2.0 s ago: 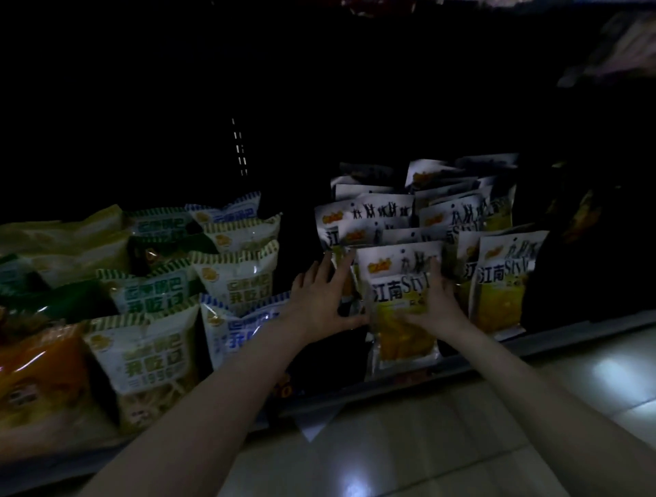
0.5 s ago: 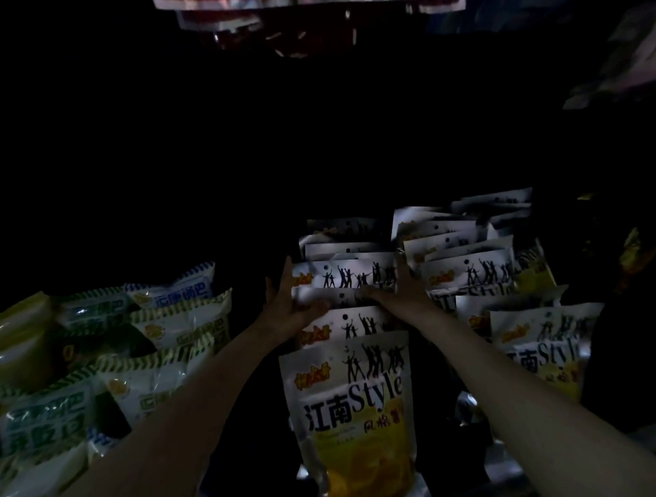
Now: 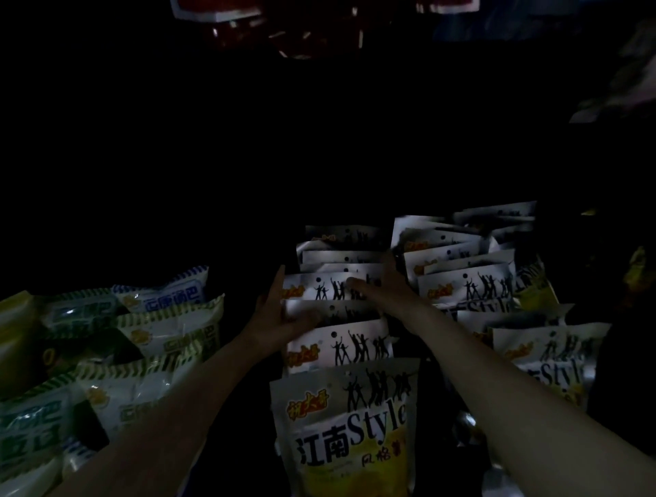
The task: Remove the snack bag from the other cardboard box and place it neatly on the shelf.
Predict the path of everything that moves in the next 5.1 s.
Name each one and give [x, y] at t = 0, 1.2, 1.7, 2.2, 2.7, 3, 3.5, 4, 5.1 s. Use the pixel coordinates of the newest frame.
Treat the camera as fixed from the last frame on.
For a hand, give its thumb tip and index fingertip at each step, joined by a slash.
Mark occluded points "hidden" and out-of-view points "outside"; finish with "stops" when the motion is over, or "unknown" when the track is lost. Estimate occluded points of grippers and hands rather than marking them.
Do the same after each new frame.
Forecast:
white and yellow Jiangnan Style snack bag: [554, 379] [554, 379] [554, 379] [554, 379] [519, 406] [475, 415] [460, 402] stops
left hand: [314, 317]/[287, 258] [281, 282]/[266, 254] [295, 373]/[298, 353] [420, 357]/[394, 280] [470, 405]/[500, 320] [446, 393]/[466, 312] [461, 354]/[442, 266] [443, 336]/[434, 261] [445, 317]/[409, 251]
right hand: [344, 278]/[382, 241] [354, 272]/[364, 243] [357, 436]/[391, 368] [506, 338]/[543, 280] [506, 392]/[539, 346] [464, 402]/[498, 350] [492, 319]/[506, 294] [463, 297]/[451, 296] [477, 226]/[460, 221]

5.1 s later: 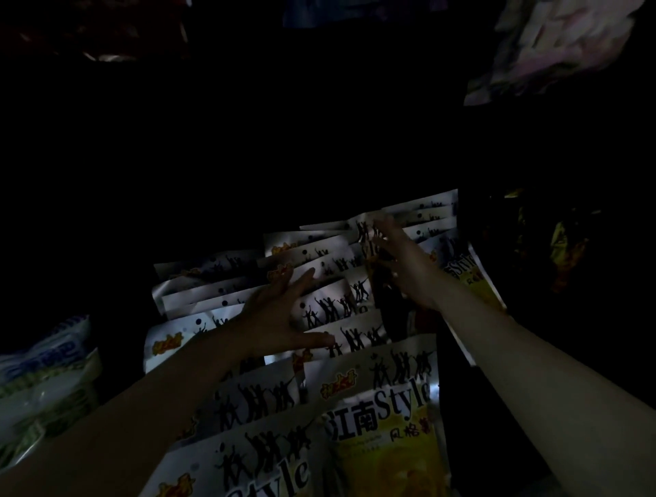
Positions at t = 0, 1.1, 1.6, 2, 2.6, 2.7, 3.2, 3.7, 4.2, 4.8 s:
white and yellow Jiangnan Style snack bag: [348, 231] [348, 231] [348, 231] [358, 229] [337, 205] [339, 183] [479, 238] [453, 353] stops
left hand: [337, 342]/[315, 264] [370, 287]/[361, 244] [313, 307]/[305, 263] [325, 300]/[290, 253] [324, 272]/[288, 220] [317, 250]/[270, 191] [425, 255]/[402, 206] [412, 268]/[388, 221] [381, 257]/[372, 213] [386, 245]/[384, 230]
right hand: [385, 226]/[374, 221] [420, 304]/[463, 271] [423, 284]/[445, 238] [366, 231]/[362, 193] [370, 173]/[370, 161] [386, 131]/[383, 127] [532, 137]/[532, 133] [469, 264]/[457, 227] [431, 252]/[456, 221] [449, 233]/[437, 229]

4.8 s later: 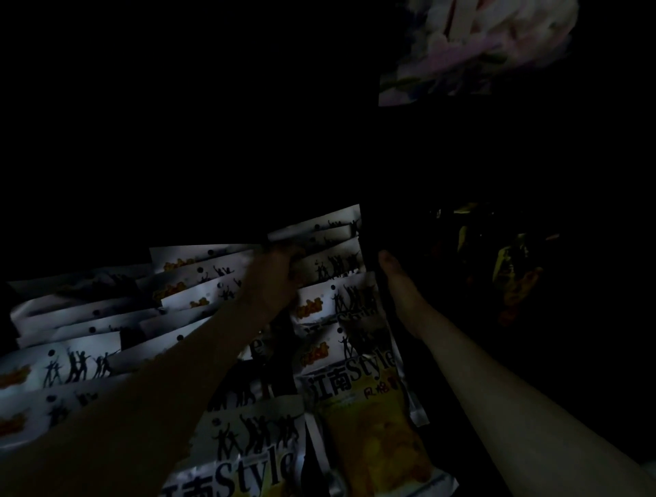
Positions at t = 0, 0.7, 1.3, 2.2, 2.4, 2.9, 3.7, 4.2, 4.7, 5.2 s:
white and yellow Jiangnan Style snack bag: outside outside outside outside outside outside [211, 461] [384, 424] [373, 430] [375, 454]
white and yellow Jiangnan Style snack bag: [367, 405] [357, 439] [327, 440] hidden hidden hidden hidden hidden hidden hidden
left hand: [299, 267]/[302, 247] outside/[302, 444] outside/[228, 409] [14, 476]/[32, 430] outside/[35, 444] outside outside outside outside/[288, 474] [321, 356]/[308, 297]
right hand: [378, 254]/[372, 247] outside/[373, 397] [342, 430]/[359, 356] [235, 373]/[223, 359] [243, 362]/[237, 351] outside [253, 430]/[250, 434] [432, 413]/[440, 399] [338, 477]/[350, 387] [371, 314]/[395, 281]

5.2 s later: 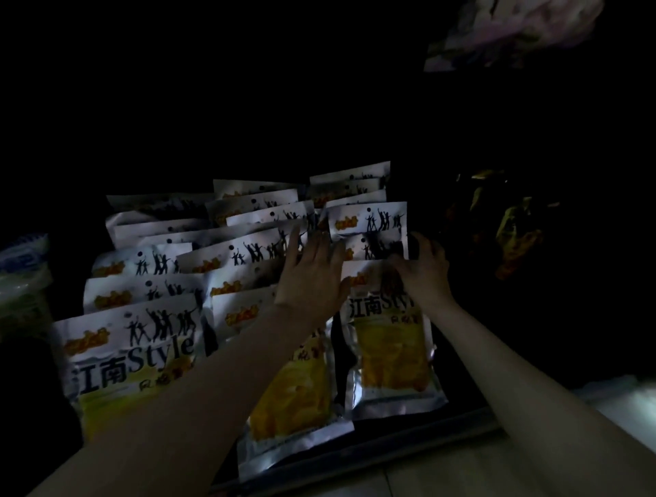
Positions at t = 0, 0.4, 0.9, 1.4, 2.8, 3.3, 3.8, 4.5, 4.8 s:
white and yellow Jiangnan Style snack bag: [371, 246] [367, 252] [369, 257] [364, 258] stops
white and yellow Jiangnan Style snack bag: [133, 374] [133, 374] [133, 374] [133, 374] [151, 396] [143, 397] [123, 416] [117, 386] [78, 416]
left hand: [352, 274]/[345, 230] [349, 263]/[338, 232] [345, 248]/[347, 234] [343, 249]/[340, 246] [187, 273]/[187, 251] [159, 278]/[172, 277] [135, 388]/[91, 310] [114, 388]/[73, 330] [68, 345]/[38, 286]
right hand: [392, 251]/[414, 228] [380, 249]/[399, 224] [374, 255]/[388, 230] [390, 284]/[406, 247] [260, 237]/[252, 232] [287, 228]/[281, 227] [194, 340]/[189, 312] [133, 447]/[150, 347] [98, 457]/[132, 345]

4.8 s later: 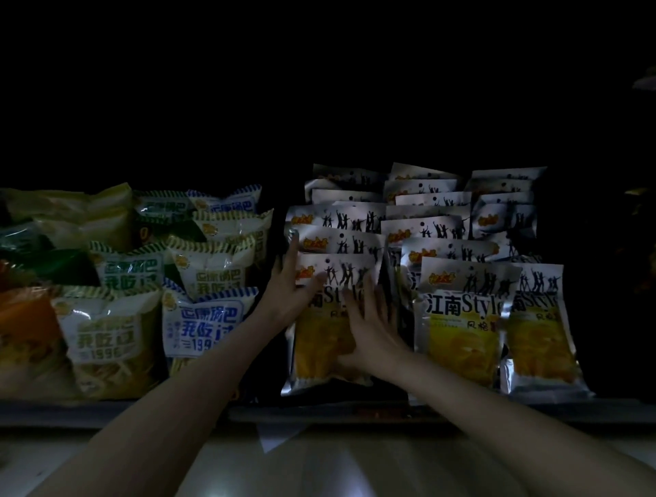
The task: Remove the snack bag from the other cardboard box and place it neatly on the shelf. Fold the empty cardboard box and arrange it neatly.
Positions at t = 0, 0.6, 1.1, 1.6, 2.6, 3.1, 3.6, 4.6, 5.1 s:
white and yellow Jiangnan Style snack bag: [330, 321] [331, 329] [333, 333] [349, 333] [349, 332] [345, 321] stops
left hand: [336, 268]/[300, 223] [303, 259]/[287, 222] [297, 256]/[291, 229] [316, 258]/[306, 239] [323, 270]/[312, 269] [362, 232]/[357, 213] outside unknown
right hand: [326, 356]/[344, 281] [358, 224]/[351, 210] [390, 213]/[380, 205] [382, 249]/[368, 234] [403, 252]/[376, 235] [454, 223]/[438, 215] outside unknown

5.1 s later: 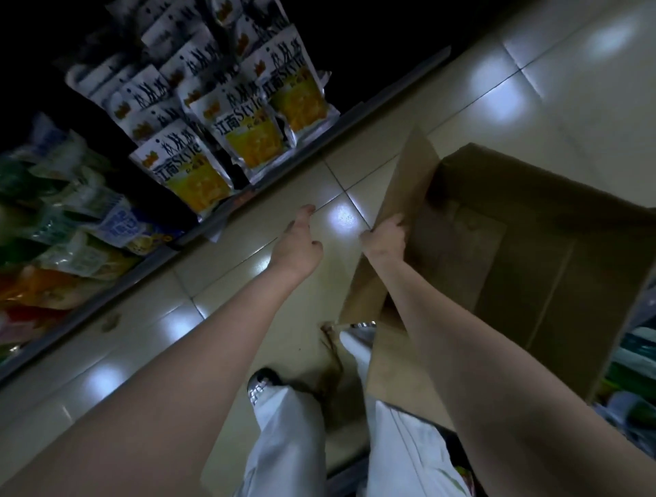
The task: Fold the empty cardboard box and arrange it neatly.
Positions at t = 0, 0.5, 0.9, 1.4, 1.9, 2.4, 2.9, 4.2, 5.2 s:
cardboard box with pink print and blue stripe: [512, 287] [248, 303] outside outside outside hidden hidden outside outside
left hand: [309, 242]/[311, 204] [41, 425]/outside outside outside outside unknown
right hand: [367, 233]/[402, 217] [237, 342]/[229, 296] outside outside outside unknown

